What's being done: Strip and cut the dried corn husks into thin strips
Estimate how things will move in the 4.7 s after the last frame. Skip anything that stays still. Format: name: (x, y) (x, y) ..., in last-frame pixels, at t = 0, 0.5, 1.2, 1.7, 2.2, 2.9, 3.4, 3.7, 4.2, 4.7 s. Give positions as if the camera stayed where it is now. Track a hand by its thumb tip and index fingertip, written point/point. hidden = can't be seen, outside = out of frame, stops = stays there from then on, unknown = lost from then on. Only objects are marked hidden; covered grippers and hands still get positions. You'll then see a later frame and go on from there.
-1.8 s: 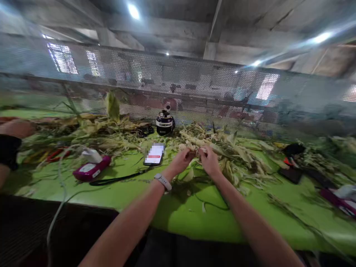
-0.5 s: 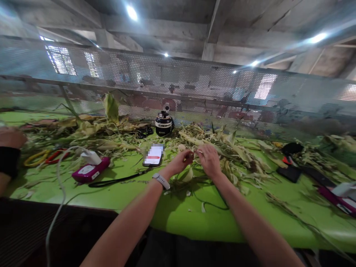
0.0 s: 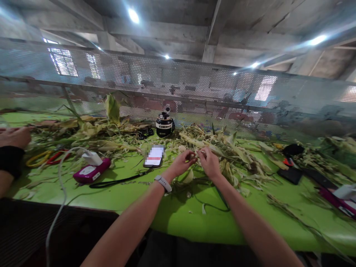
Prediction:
left hand: (198, 160)/(195, 157) (193, 155)/(189, 156) (195, 156)/(192, 156) (195, 160)/(194, 157) (194, 159)/(194, 155) (196, 160)/(190, 157) (196, 163)/(191, 162) (194, 166)/(193, 165) (197, 165)/(196, 161) (201, 167)/(195, 172)
right hand: (198, 151)/(199, 154) (194, 154)/(197, 151) (193, 155)/(196, 161) (193, 158)/(197, 163) (194, 157)/(197, 162) (194, 158)/(199, 154) (196, 153)/(200, 156) (194, 161)/(197, 163) (196, 153)/(200, 155) (195, 152)/(199, 155)

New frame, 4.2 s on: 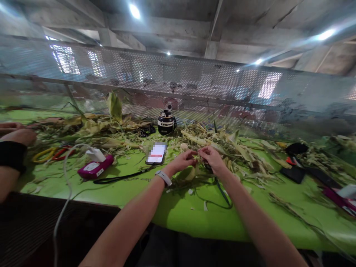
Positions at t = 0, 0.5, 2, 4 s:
left hand: (199, 162)/(198, 159) (203, 164)/(197, 170) (193, 150)/(189, 152) unknown
right hand: (198, 151)/(201, 153) (197, 149)/(201, 153) (195, 156)/(199, 161) (199, 150)/(199, 150)

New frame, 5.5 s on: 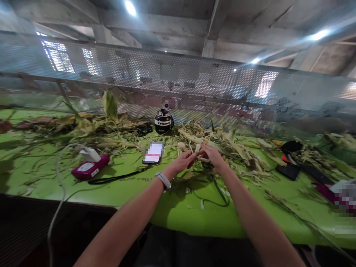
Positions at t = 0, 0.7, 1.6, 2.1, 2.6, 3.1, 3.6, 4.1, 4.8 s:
small pale corn husk piece: (197, 149) (193, 146) (196, 150) (195, 153) (191, 149) (190, 144) (189, 146) (195, 147) (193, 147)
left hand: (200, 154)/(192, 162) (195, 150)/(189, 158) (200, 158)/(198, 165) (199, 155)/(197, 160) (191, 145)/(193, 148) (190, 145)/(191, 146) (190, 146)/(189, 146) (196, 151)/(192, 148) (194, 152)/(192, 142)
right hand: (199, 144)/(200, 156) (197, 151)/(201, 158) (195, 147)/(194, 150) (199, 145)/(202, 148) (195, 149)/(197, 154) (189, 154)/(193, 160) (192, 153)/(195, 158) (198, 145)/(197, 145) (199, 145)/(199, 148)

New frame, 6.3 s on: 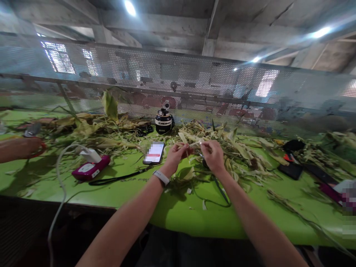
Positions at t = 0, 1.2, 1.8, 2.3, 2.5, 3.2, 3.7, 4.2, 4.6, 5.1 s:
left hand: (190, 145)/(185, 147) (191, 152)/(194, 150) (192, 149)/(187, 148) (193, 157)/(193, 155) (192, 156)/(195, 156) (193, 148)/(190, 146) (189, 145)/(187, 143) (188, 146)/(187, 145) (194, 150)/(195, 150) (197, 150)/(194, 152)
right hand: (200, 146)/(199, 148) (196, 148)/(196, 151) (192, 151)/(195, 149) (194, 151)/(194, 153) (196, 149)/(196, 152) (196, 147)/(198, 147) (189, 155)/(190, 157) (191, 153)/(191, 154) (197, 148)/(197, 150) (197, 148)/(198, 150)

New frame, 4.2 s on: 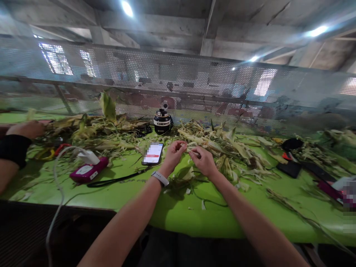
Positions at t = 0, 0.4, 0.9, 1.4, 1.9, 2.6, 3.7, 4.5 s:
left hand: (187, 146)/(186, 145) (193, 150)/(193, 150) (195, 150)/(193, 152) (193, 148)/(190, 147) (193, 151)/(189, 149) (196, 152)/(192, 150) (196, 156)/(196, 155) (199, 153)/(196, 160)
right hand: (190, 153)/(189, 154) (196, 148)/(195, 150) (195, 148)/(197, 150) (196, 146)/(199, 145) (192, 151)/(191, 149) (193, 150)/(197, 148) stops

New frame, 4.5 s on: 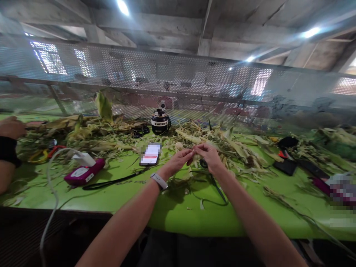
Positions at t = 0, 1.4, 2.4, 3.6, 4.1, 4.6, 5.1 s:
left hand: (197, 153)/(194, 160) (195, 151)/(192, 157) (199, 157)/(195, 164) (192, 148)/(195, 149) (192, 148)/(193, 146) (196, 151)/(194, 153) (198, 154)/(195, 157)
right hand: (193, 148)/(196, 150) (199, 141)/(201, 150) (193, 147)/(192, 148) (190, 152)/(191, 157) (190, 160)/(190, 164) (195, 145)/(194, 151) (193, 153)/(191, 144)

